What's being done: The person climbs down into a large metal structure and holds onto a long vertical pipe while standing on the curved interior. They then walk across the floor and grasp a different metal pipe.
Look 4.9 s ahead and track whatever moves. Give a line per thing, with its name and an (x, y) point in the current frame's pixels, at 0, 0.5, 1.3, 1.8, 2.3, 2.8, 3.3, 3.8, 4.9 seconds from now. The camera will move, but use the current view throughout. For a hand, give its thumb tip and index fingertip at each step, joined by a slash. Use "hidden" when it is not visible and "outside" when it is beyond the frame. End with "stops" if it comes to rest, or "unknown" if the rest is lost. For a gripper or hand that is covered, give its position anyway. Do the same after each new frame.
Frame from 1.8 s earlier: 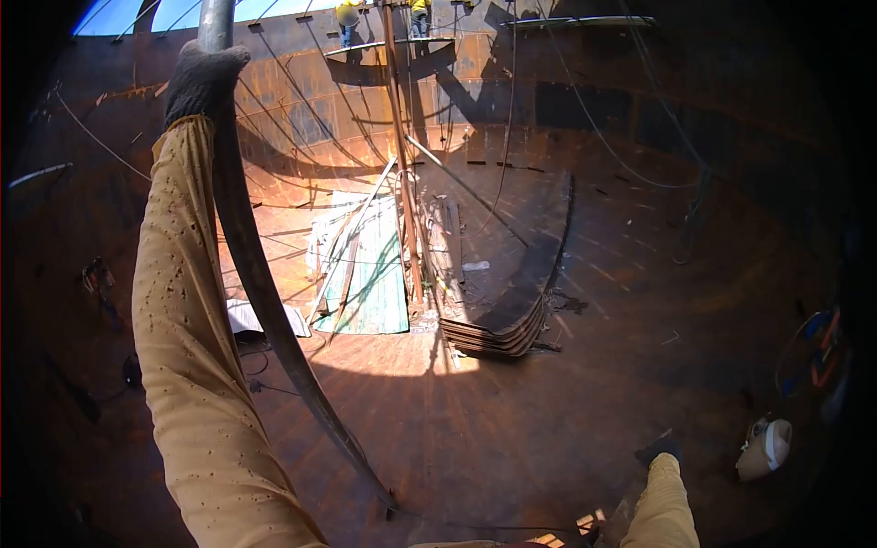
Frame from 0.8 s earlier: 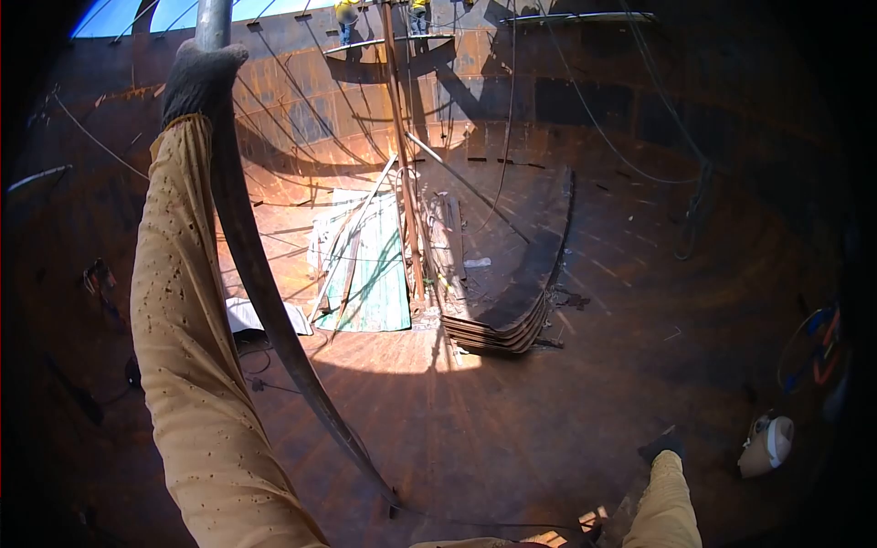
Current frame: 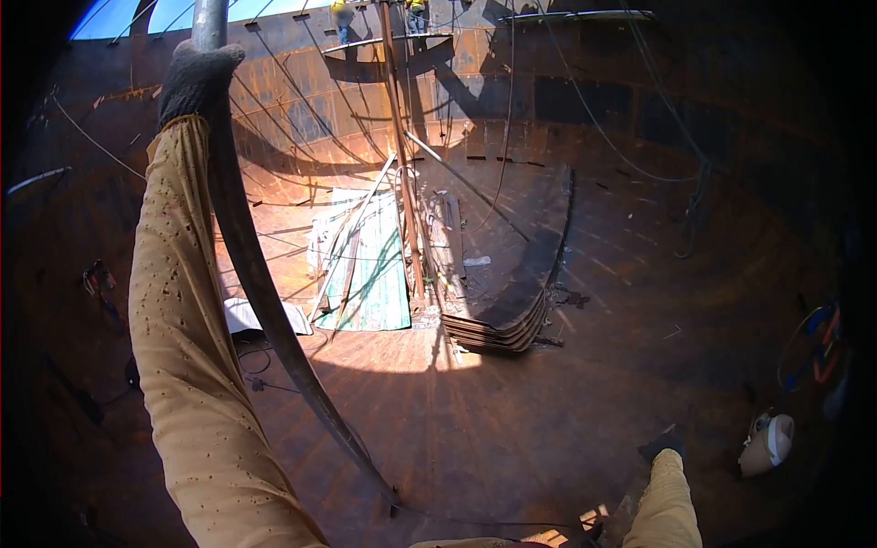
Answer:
left hand: (240, 49)/(213, 53) (238, 49)/(209, 54) (238, 48)/(209, 56) (237, 48)/(210, 56) (269, 92)/(244, 92) (282, 126)/(259, 123) (269, 141)/(248, 137) (296, 312)/(262, 304) (332, 388)/(313, 386)
right hand: (638, 450)/(673, 425) (637, 451)/(672, 427) (633, 451)/(669, 431) (635, 456)/(665, 436) (644, 446)/(671, 431) (644, 447)/(661, 444) (642, 447)/(660, 442) (643, 449)/(675, 424) (638, 450)/(676, 424)

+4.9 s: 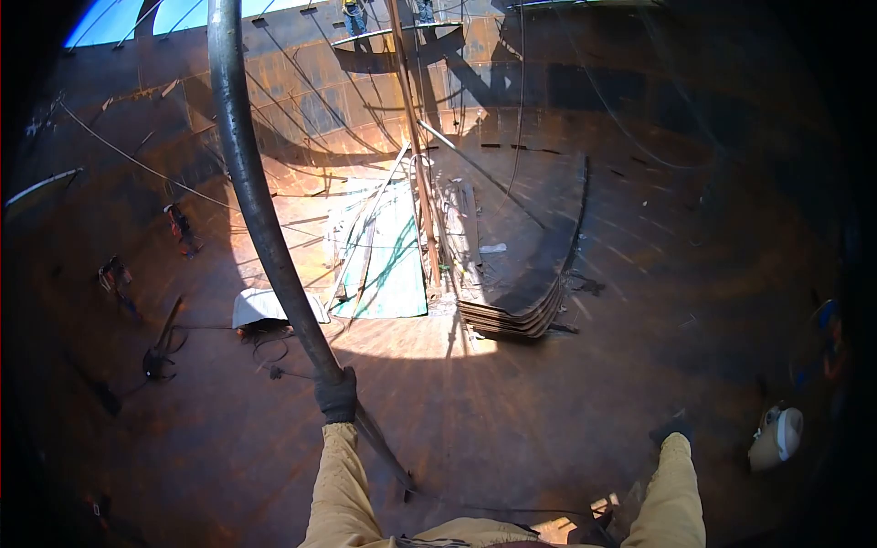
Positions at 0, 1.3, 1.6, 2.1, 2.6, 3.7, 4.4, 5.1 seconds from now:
left hand: (348, 368)/(330, 366) (347, 368)/(327, 364) (346, 367)/(327, 367) (349, 371)/(324, 359) (346, 368)/(323, 360) (344, 369)/(325, 363) (345, 368)/(324, 359) (270, 150)/(221, 131)
right hand: (648, 434)/(686, 410) (647, 432)/(672, 420) (650, 432)/(669, 426) (648, 434)/(674, 419) (646, 435)/(680, 415) (647, 431)/(666, 424) (648, 432)/(680, 414) (647, 429)/(674, 416)

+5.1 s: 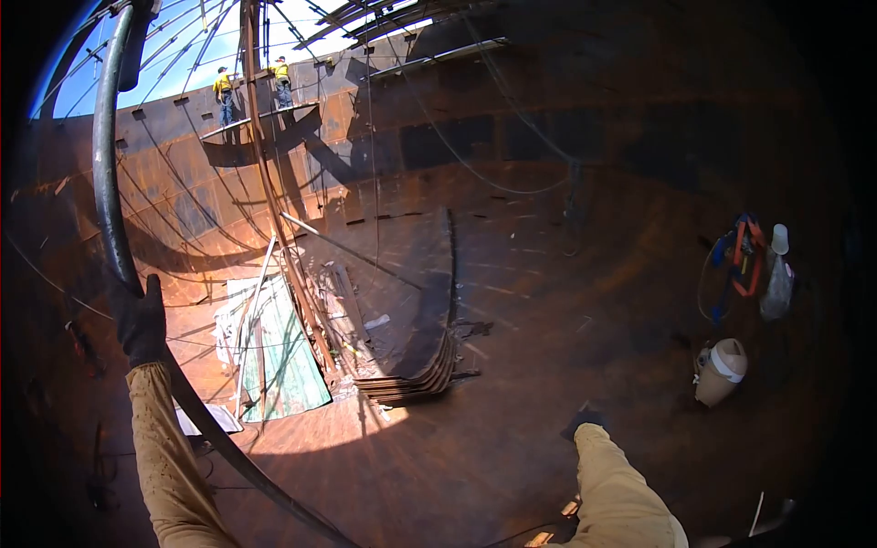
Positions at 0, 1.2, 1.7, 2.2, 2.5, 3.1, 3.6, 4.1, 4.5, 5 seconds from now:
left hand: (148, 276)/(110, 261) (113, 193)/(97, 190) stops

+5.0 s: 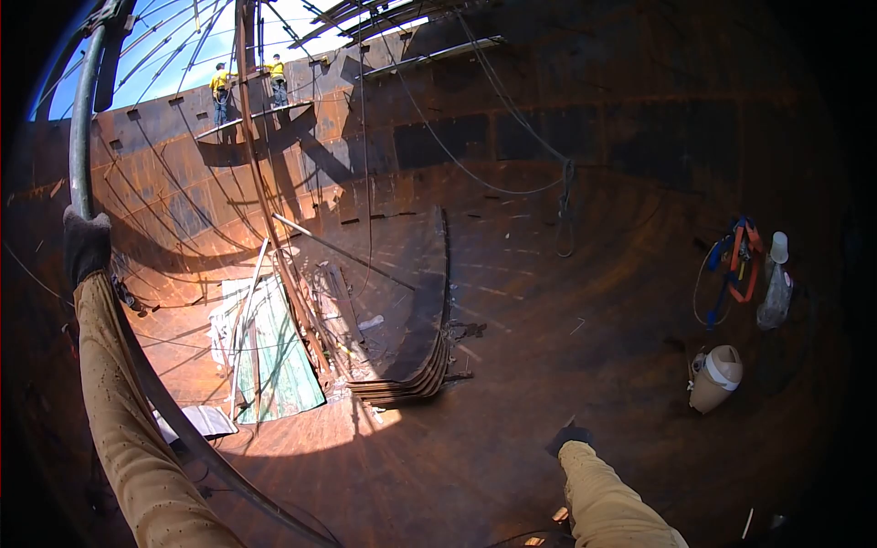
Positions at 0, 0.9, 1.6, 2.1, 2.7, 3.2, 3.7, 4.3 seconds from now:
right hand: (547, 445)/(575, 420) (548, 446)/(576, 418) (548, 444)/(575, 419) (546, 444)/(575, 416) (546, 446)/(575, 418) (550, 445)/(563, 439) stops

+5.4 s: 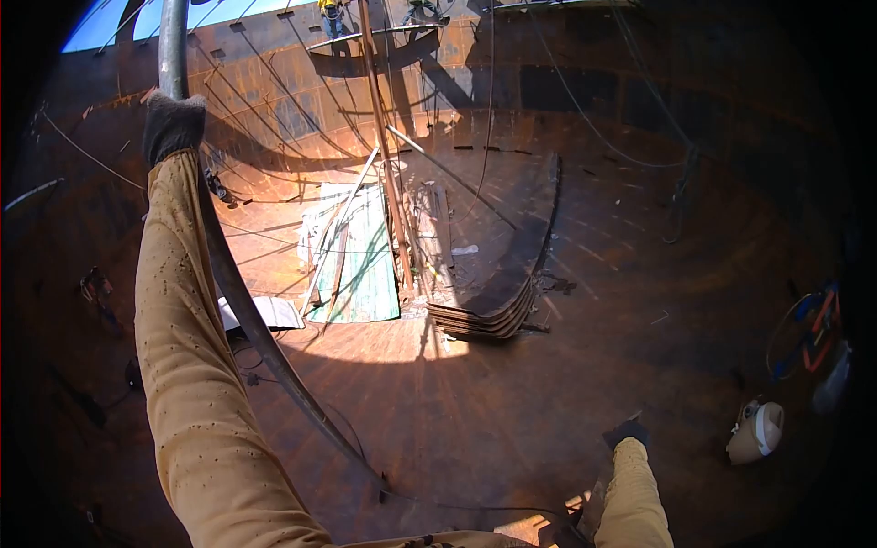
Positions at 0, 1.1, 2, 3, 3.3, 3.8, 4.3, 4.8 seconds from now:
left hand: (191, 95)/(171, 98) (196, 91)/(170, 96) (193, 93)/(171, 98) (289, 353)/(263, 354) (284, 361)/(263, 365) (285, 361)/(270, 369) (286, 360)/(267, 365) (317, 390)/(294, 397)
right hand: (608, 434)/(621, 431) (608, 433)/(621, 432) (608, 432)/(622, 431) (609, 431)/(629, 436) (613, 437)/(633, 440) (475, 325)/(478, 321) (299, 337)/(278, 324) (242, 344)/(224, 340)

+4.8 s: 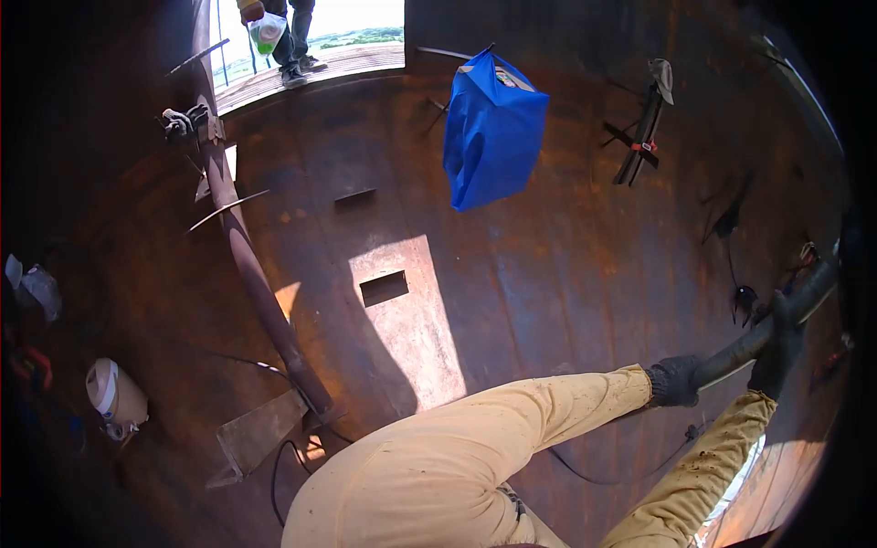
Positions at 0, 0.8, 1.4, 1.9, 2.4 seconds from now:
left hand: (688, 403)/(697, 375) (361, 434)/(352, 430) unknown
right hand: (778, 302)/(783, 291) (793, 302)/(800, 299) unknown

